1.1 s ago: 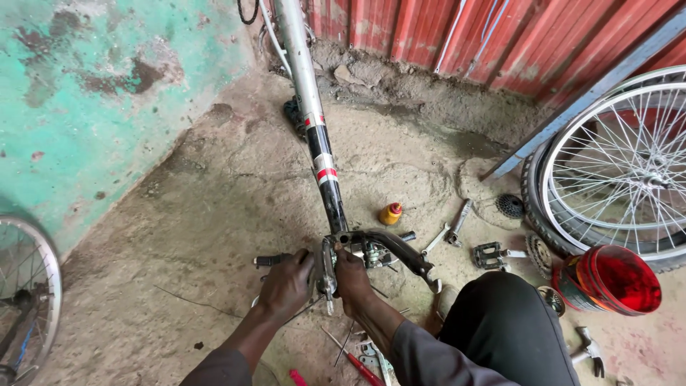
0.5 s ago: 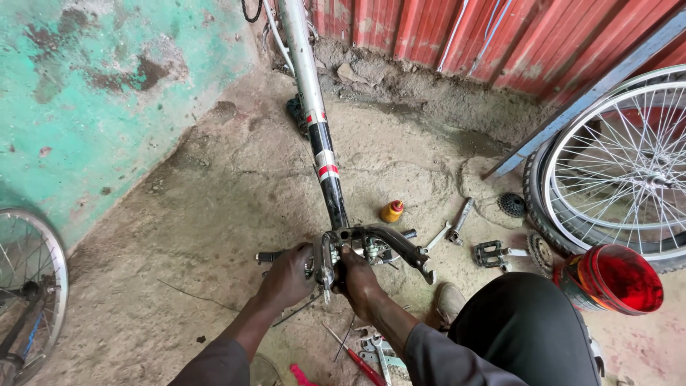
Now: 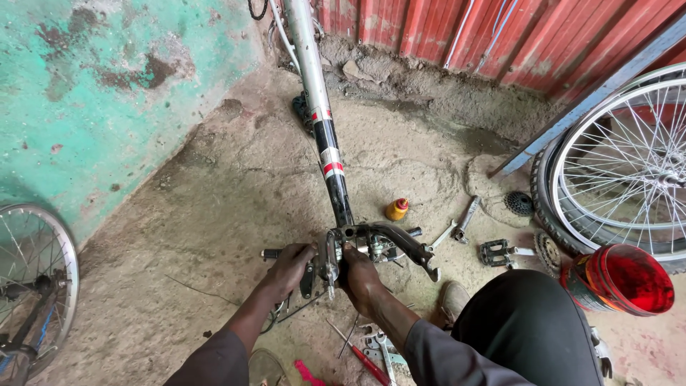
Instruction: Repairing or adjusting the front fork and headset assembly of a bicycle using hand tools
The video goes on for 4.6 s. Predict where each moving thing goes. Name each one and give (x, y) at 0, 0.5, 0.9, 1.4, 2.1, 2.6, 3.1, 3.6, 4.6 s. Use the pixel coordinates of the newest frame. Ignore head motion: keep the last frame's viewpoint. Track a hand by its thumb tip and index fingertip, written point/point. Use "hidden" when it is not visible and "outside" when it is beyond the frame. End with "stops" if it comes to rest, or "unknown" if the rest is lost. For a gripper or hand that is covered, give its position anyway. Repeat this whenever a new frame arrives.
left hand: (313, 250)/(314, 263) (323, 243)/(312, 268) (315, 250)/(317, 260) (317, 250)/(313, 260) (315, 252)/(312, 257) (318, 269)/(319, 251) (313, 291)/(315, 255) (302, 288)/(304, 268) (286, 255)/(299, 255)

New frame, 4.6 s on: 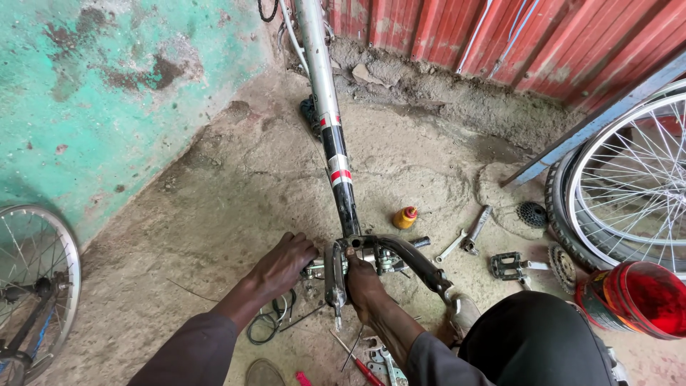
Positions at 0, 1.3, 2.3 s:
black bicycle fork: (375, 246) (367, 230) (367, 239)
left hand: (291, 260)/(305, 260) (292, 261)/(300, 249) (304, 272)/(313, 247)
right hand: (355, 249)/(340, 267) (365, 344)/(366, 347) (376, 285)/(392, 258)

